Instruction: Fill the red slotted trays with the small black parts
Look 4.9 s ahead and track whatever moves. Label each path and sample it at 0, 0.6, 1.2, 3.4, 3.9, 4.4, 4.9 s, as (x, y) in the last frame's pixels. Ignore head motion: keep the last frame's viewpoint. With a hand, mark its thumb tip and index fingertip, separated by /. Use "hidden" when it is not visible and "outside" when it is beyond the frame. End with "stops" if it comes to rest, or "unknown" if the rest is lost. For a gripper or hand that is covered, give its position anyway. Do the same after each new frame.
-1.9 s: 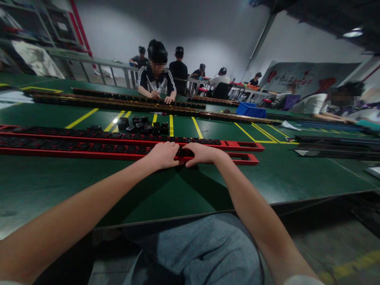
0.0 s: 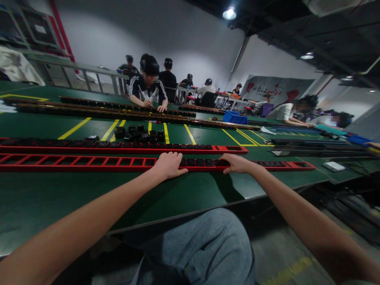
long red slotted tray: (167, 165) (179, 165) (180, 164) (190, 163) stops
long red slotted tray: (100, 146) (100, 146) (108, 147) (148, 147) (162, 150) (164, 150) (165, 150)
left hand: (188, 170)/(180, 160) (188, 170)/(179, 161) (185, 170)/(180, 160) (129, 150)/(120, 145) (142, 154)/(136, 146) (139, 154)/(134, 148) (130, 155)/(126, 148)
right hand: (224, 172)/(218, 161) (244, 170)/(235, 160) (213, 155)/(211, 152) (212, 151)/(209, 143) (175, 154)/(176, 146) (179, 153)/(179, 146) (179, 155)/(179, 145)

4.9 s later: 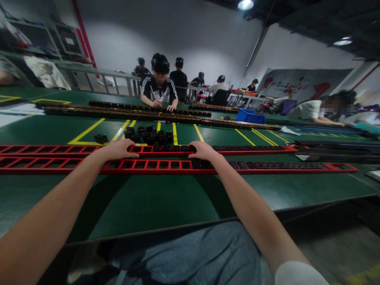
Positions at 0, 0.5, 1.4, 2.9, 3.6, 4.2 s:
small black part: (101, 139) (101, 139) (101, 139) (101, 139) (101, 135) (139, 154)
left hand: (139, 154)/(135, 148) (134, 150)/(131, 144) (138, 152)/(134, 144) (137, 160)/(138, 139) (113, 138)/(112, 135) (147, 164)/(150, 149)

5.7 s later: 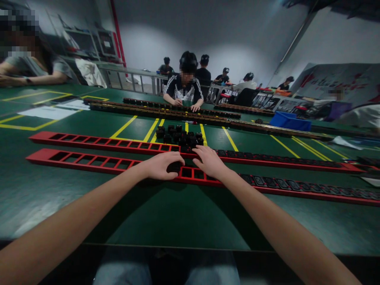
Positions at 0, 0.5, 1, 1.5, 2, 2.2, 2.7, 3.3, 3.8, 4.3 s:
left hand: (177, 174)/(183, 166) (177, 174)/(184, 163) (177, 174)/(182, 165) (182, 174)/(182, 163) (184, 175)/(186, 162) (183, 174)/(185, 160) (182, 165)/(181, 162) (182, 173)/(183, 165) stops

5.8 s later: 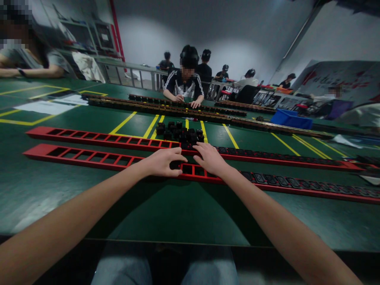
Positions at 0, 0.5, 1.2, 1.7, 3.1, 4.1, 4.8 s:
small black part: hidden hidden hidden hidden (193, 140) (192, 157) (190, 158)
left hand: (181, 171)/(187, 162) (183, 175)/(186, 163) (181, 161)/(179, 164) (180, 163)/(180, 164) (182, 160)/(175, 165) (183, 160)/(176, 164) (183, 160)/(182, 160)
right hand: (194, 156)/(192, 146) (194, 155)/(192, 146) (194, 155)/(192, 146) (195, 156)/(192, 146) (189, 142)/(190, 139) (193, 163)/(188, 148) (191, 163)/(186, 152)

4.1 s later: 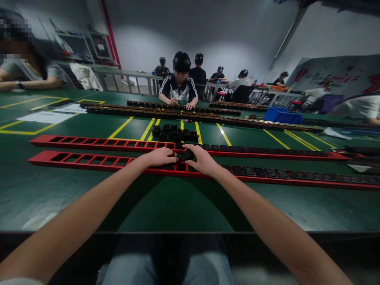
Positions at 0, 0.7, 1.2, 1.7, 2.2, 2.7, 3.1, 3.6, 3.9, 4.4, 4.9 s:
small black part: (185, 155) (183, 156) (182, 160) (181, 162) (181, 162) (181, 165) stops
right hand: (186, 161)/(181, 147) (185, 161)/(179, 151) (188, 162)/(184, 157) (187, 168)/(185, 164) (186, 168)/(184, 164) (186, 168)/(175, 161) (186, 169)/(175, 161) (184, 170)/(177, 163) stops

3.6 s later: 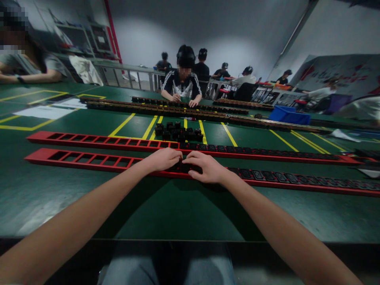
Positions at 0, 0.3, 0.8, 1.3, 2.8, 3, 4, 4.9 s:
left hand: (180, 158)/(181, 162) (180, 158)/(181, 162) (180, 157)/(181, 162) (181, 158)/(180, 162) (181, 158)/(181, 163) (181, 157)/(181, 161) (171, 146)/(170, 142) (171, 146)/(169, 141)

